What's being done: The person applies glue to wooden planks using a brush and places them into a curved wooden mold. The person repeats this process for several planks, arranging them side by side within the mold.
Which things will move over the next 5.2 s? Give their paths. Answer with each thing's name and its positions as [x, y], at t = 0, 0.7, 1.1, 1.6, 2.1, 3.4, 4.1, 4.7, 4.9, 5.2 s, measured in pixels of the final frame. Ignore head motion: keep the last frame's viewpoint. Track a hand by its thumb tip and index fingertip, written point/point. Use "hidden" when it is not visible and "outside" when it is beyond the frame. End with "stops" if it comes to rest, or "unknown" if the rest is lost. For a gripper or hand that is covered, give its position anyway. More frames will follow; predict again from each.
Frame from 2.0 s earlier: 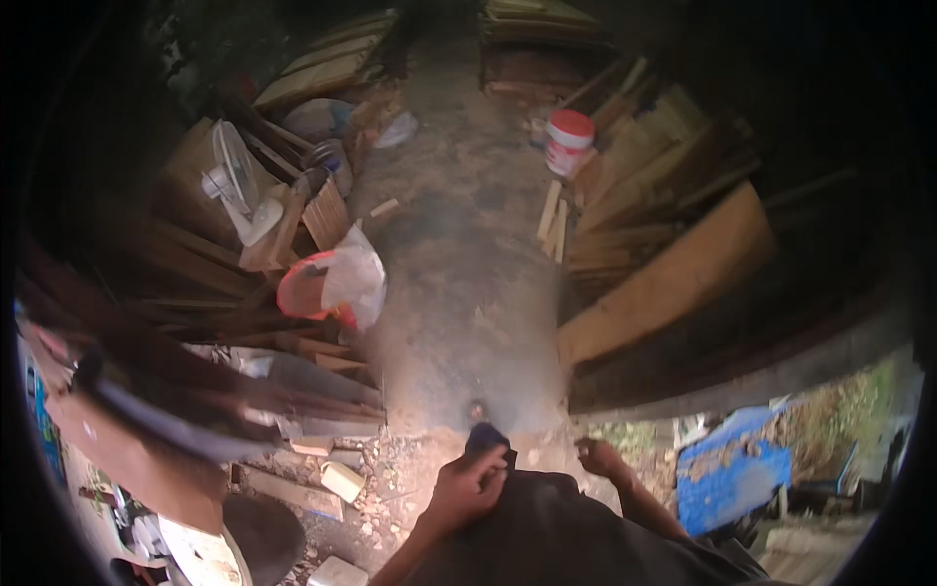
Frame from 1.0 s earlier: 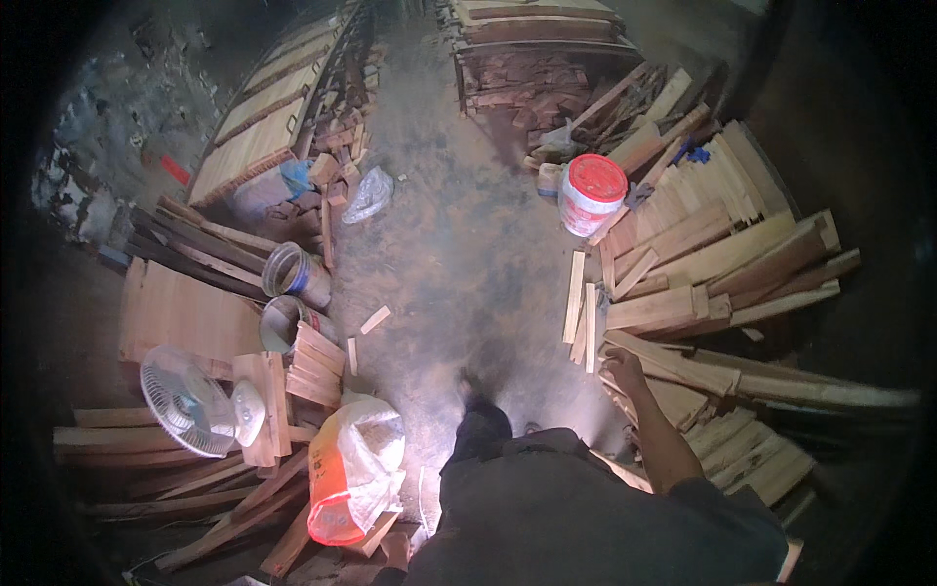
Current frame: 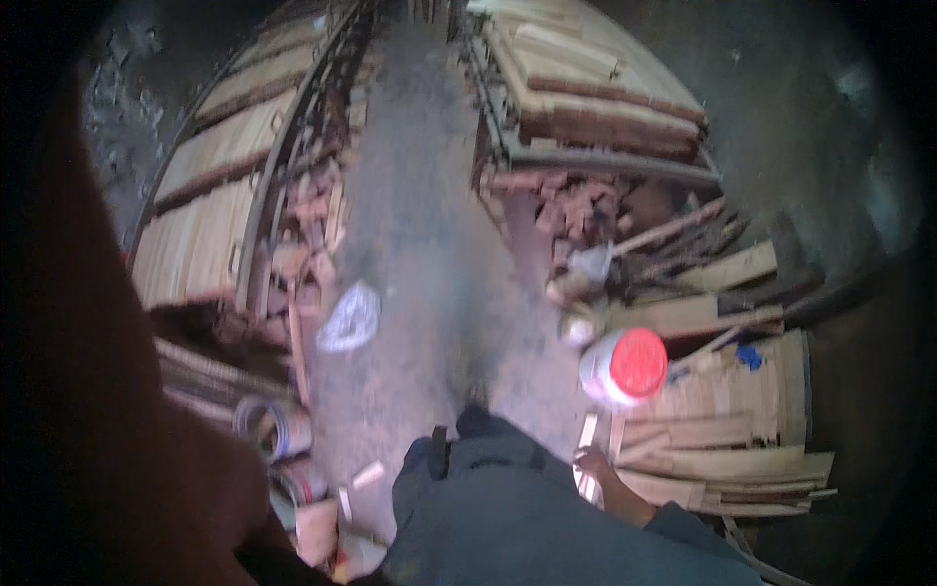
right hand: [570, 458]/[568, 453] [532, 294]/[531, 296] [494, 200]/[495, 205] [450, 83]/[449, 84] [462, 53]/[461, 56] outside outside [389, 1]/[388, 3] outside outside

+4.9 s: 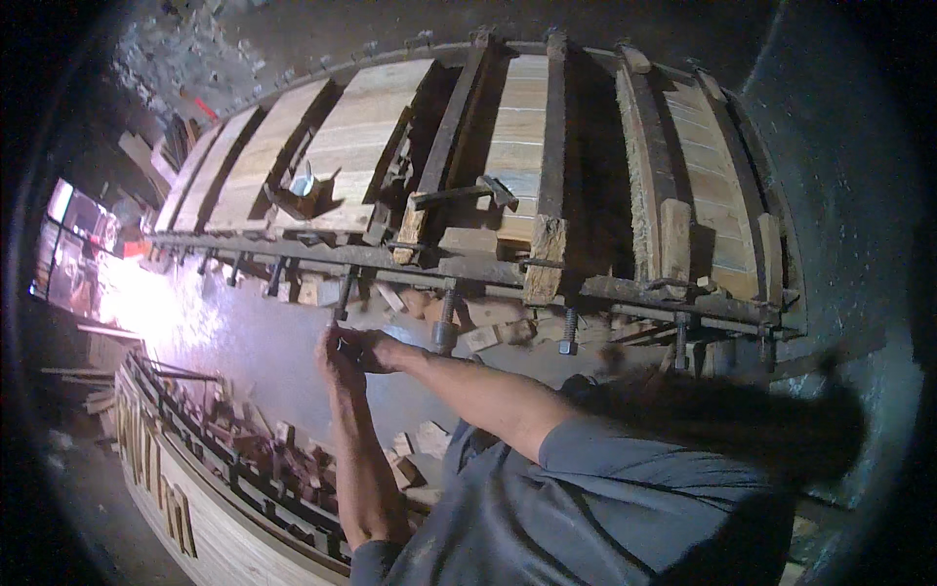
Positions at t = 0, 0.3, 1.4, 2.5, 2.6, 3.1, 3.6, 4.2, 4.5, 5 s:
long metal socket wrench: [392, 356] [386, 349] [494, 400] [486, 396] [481, 394] [485, 384] [509, 380] [504, 369] [496, 374] [516, 391]
left hand: [329, 330]/[341, 338] [332, 332]/[343, 346] [414, 367]/[416, 377] [424, 368]/[426, 378] [415, 366]/[420, 375] [390, 358]/[400, 369] [434, 359]/[445, 365] [451, 346]/[463, 353] [449, 350]/[459, 359] [441, 370]/[451, 381]
right hand: [354, 360]/[343, 347] [385, 368]/[368, 351] [548, 398]/[566, 382] [579, 390]/[584, 380] [586, 389]/[589, 379] [631, 392]/[625, 385] [581, 369]/[577, 354] [510, 386]/[501, 376] [506, 393]/[494, 381] [571, 380]/[571, 368]

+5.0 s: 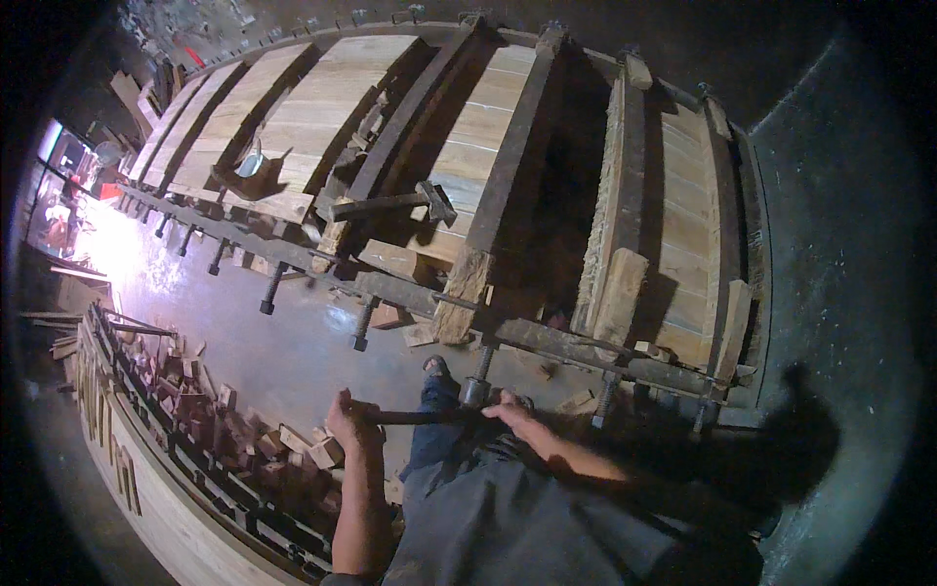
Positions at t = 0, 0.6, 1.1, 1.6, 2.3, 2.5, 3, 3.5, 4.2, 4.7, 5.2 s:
long metal socket wrench: [420, 418] [317, 392] [316, 378] [310, 368] [298, 363] [303, 359] [313, 373] [356, 393] [405, 417] [414, 417] [415, 414]
left hand: [342, 391]/[351, 403] [248, 362]/[250, 373] [250, 342]/[253, 354] [247, 339]/[251, 360] [246, 329]/[255, 348] [246, 328]/[256, 346] [243, 340]/[254, 358] [283, 344]/[289, 362] [328, 367]/[330, 390] [348, 375]/[350, 383] [361, 395]/[367, 408]
right hand: [484, 411]/[490, 395] [368, 389]/[394, 389] [361, 382]/[386, 382] [365, 363]/[378, 363] [292, 375]/[292, 370] [286, 366]/[288, 365] [370, 382]/[364, 372] [422, 419]/[427, 415] [460, 425]/[476, 420] [462, 424]/[474, 418] [463, 411]/[478, 401]

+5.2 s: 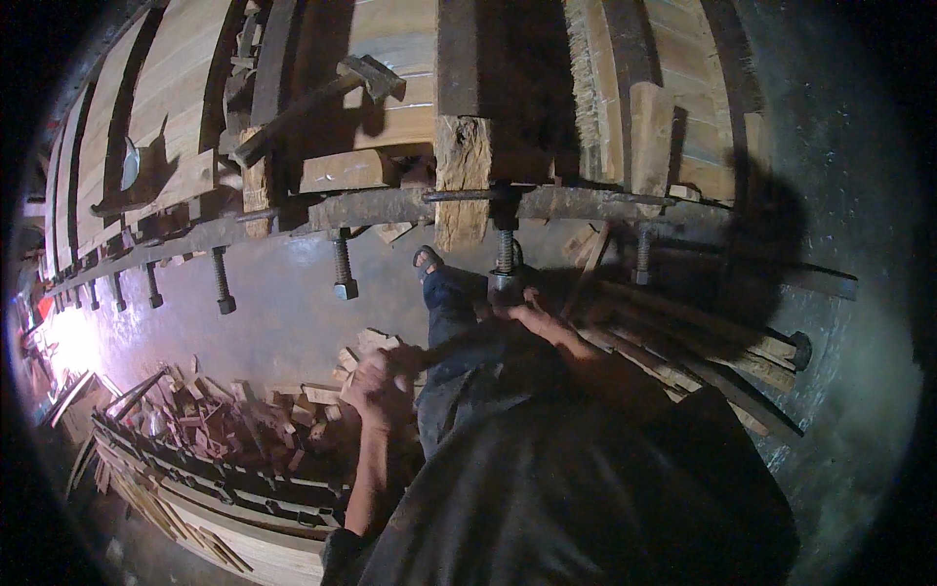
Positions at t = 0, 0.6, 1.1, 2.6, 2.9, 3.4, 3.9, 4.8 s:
cut plastic glue container with brush: [130, 176] [130, 176] [130, 176] [130, 176] [130, 176] [130, 180] [101, 194] [89, 227]
left hand: [390, 365]/[403, 373] [380, 364]/[395, 365] [428, 373]/[430, 371] [214, 409]/[215, 404] [149, 387]/[150, 382] [127, 315]/[130, 308] [105, 235]/[87, 214] [90, 252]/[77, 247]
right hand: [496, 310]/[503, 289] [428, 352]/[417, 347] [452, 376]/[422, 370] [324, 312]/[330, 314] [166, 259]/[170, 237] [125, 210]/[129, 181] [91, 216]/[97, 198] [101, 239]/[99, 219]

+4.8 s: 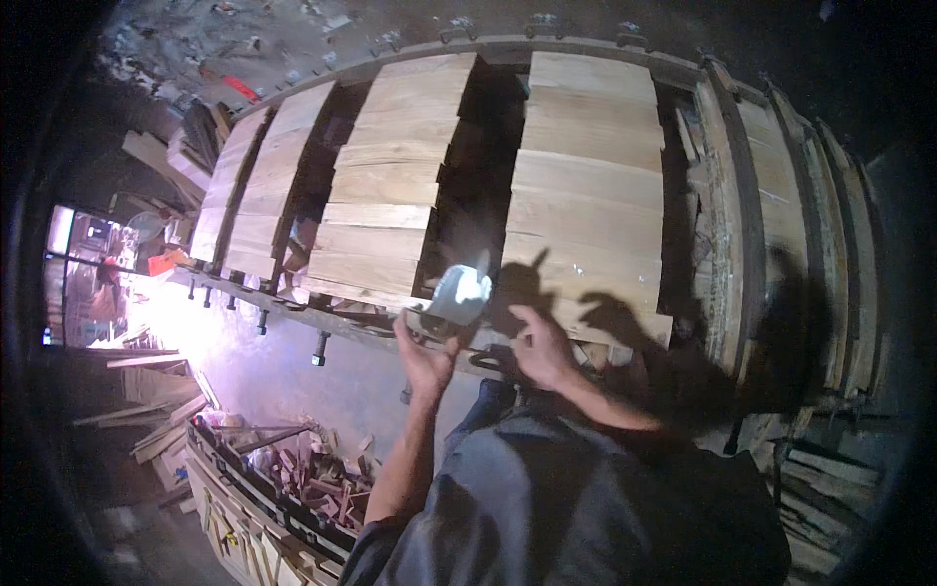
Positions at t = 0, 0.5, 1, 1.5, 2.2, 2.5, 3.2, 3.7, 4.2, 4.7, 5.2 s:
cut plastic glue container with brush: [455, 300] [383, 261] [371, 244] stops
left hand: [453, 336]/[409, 309] [379, 286]/[341, 265] [368, 261]/[343, 243] [368, 295]/[344, 289] [502, 298]/[495, 279] [500, 304]/[493, 287] [505, 230]/[488, 220] [525, 134]/[513, 123] [539, 126]/[520, 115] [553, 125]/[533, 113] [545, 131]/[524, 111]
right hand: [517, 341]/[516, 313] [594, 379]/[599, 359] [590, 318]/[589, 285] [624, 283]/[636, 256] [648, 317]/[658, 302] [646, 322]/[655, 301] [666, 211]/[671, 206] [662, 142]/[673, 136] [648, 144]/[663, 136] [655, 105]/[663, 104] [662, 116]/[665, 114]

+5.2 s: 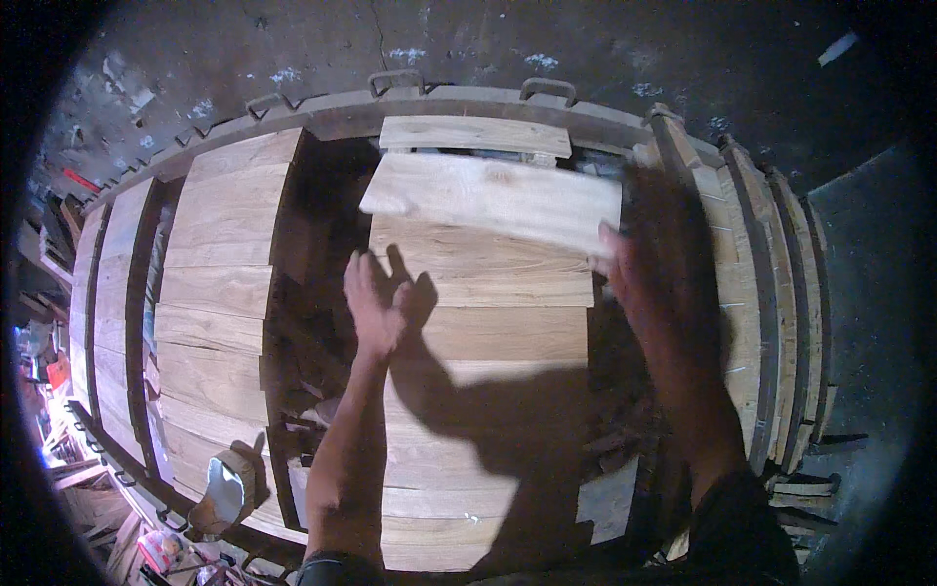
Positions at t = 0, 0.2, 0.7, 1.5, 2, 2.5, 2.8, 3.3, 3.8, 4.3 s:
cut plastic glue container with brush: [224, 492] [224, 492] [224, 492] [223, 465] [253, 502] [417, 511] [434, 520] [439, 537] [439, 537] hidden
pale wide plank with a knot: [493, 199] [505, 301] [488, 384] [461, 426] [469, 418] [491, 429] [451, 445] outside outside outside
left hand: [400, 288]/[363, 257] [331, 418]/[280, 392] [215, 509]/[175, 497] [189, 482]/[189, 475] [209, 526]/[197, 510] [362, 526]/[355, 514] [418, 548]/[382, 523] outside/[274, 573] outside outside
right hand: [597, 238]/[598, 226] [613, 336]/[614, 309] [593, 389]/[598, 369] [579, 428]/[566, 397] [587, 420]/[578, 388] [611, 404]/[596, 390] [614, 417]/[594, 394] [603, 485]/[573, 441] outside/[522, 556] outside

